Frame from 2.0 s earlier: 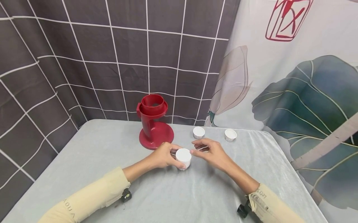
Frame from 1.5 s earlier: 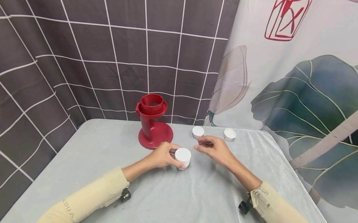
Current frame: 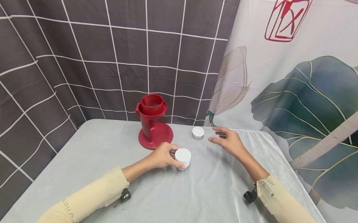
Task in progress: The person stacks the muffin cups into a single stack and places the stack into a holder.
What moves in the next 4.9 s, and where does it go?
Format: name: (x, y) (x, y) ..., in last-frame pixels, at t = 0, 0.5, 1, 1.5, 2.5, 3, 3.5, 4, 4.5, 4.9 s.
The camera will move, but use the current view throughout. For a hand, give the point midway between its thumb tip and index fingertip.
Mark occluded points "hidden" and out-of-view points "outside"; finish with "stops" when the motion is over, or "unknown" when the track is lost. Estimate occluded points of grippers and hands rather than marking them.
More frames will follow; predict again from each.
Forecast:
white paper muffin cup: (229, 134) (229, 134) (229, 134) (230, 134) (225, 132) (219, 132) (212, 134) (207, 136) (201, 139) (196, 142)
right hand: (214, 133) (221, 130) (228, 128) (231, 131) (226, 131) (218, 131) (212, 133) (206, 134) (201, 139) (195, 143)

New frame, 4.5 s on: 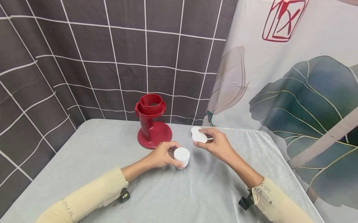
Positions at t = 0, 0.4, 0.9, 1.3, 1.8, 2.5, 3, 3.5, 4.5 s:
white paper muffin cup: (200, 138) (194, 141) (186, 146) (183, 149) (182, 152) stops
right hand: (200, 138) (194, 142) (186, 146) (183, 150) (183, 153) stops

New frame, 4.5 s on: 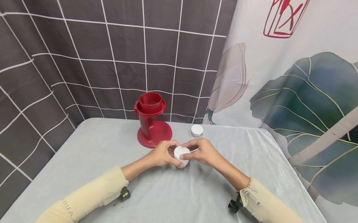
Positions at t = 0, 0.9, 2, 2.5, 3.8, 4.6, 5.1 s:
right hand: (183, 153) (183, 154) (195, 135) (198, 131) stops

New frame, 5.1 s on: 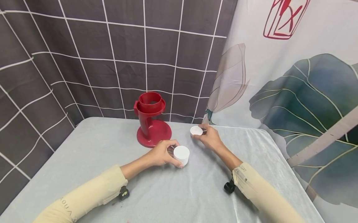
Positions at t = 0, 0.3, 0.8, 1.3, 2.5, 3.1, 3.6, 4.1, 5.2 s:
white paper muffin cup: (196, 131) (196, 133) (194, 134) (194, 135) (185, 143) (184, 146) (183, 148) (182, 150) (181, 151)
right hand: (198, 131) (198, 132) (196, 134) (196, 135) (186, 144) (185, 147) (184, 149) (184, 151) (183, 153)

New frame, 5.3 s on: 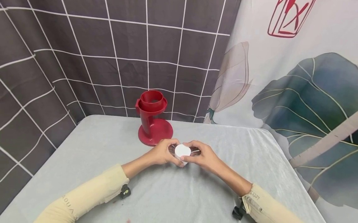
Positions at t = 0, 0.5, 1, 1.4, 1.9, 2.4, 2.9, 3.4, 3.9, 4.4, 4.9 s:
stack of white muffin cups: (183, 160) (183, 160) (183, 159) (183, 160) (182, 158) (182, 154) (182, 154) (181, 153) (178, 149) (174, 142) (170, 133)
left hand: (186, 159) (185, 159) (184, 159) (184, 159) (184, 160) (185, 160) (185, 159) (184, 157) (180, 152) (177, 144) (172, 135)
right hand: (185, 153) (185, 154) (185, 153) (185, 153) (184, 152) (185, 156) (185, 156) (185, 155) (181, 150) (178, 143) (174, 134)

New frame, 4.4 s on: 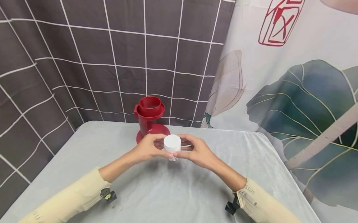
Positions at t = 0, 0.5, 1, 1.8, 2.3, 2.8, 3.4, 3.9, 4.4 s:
stack of white muffin cups: (172, 146) (168, 136) (166, 133) (162, 130) (160, 124) (157, 115) (155, 103) (153, 96) (151, 88)
left hand: (175, 148) (170, 139) (167, 134) (163, 131) (160, 124) (157, 115) (155, 102) (153, 95) (150, 86)
right hand: (176, 146) (172, 138) (169, 133) (166, 129) (164, 124) (162, 114) (160, 101) (159, 95) (156, 87)

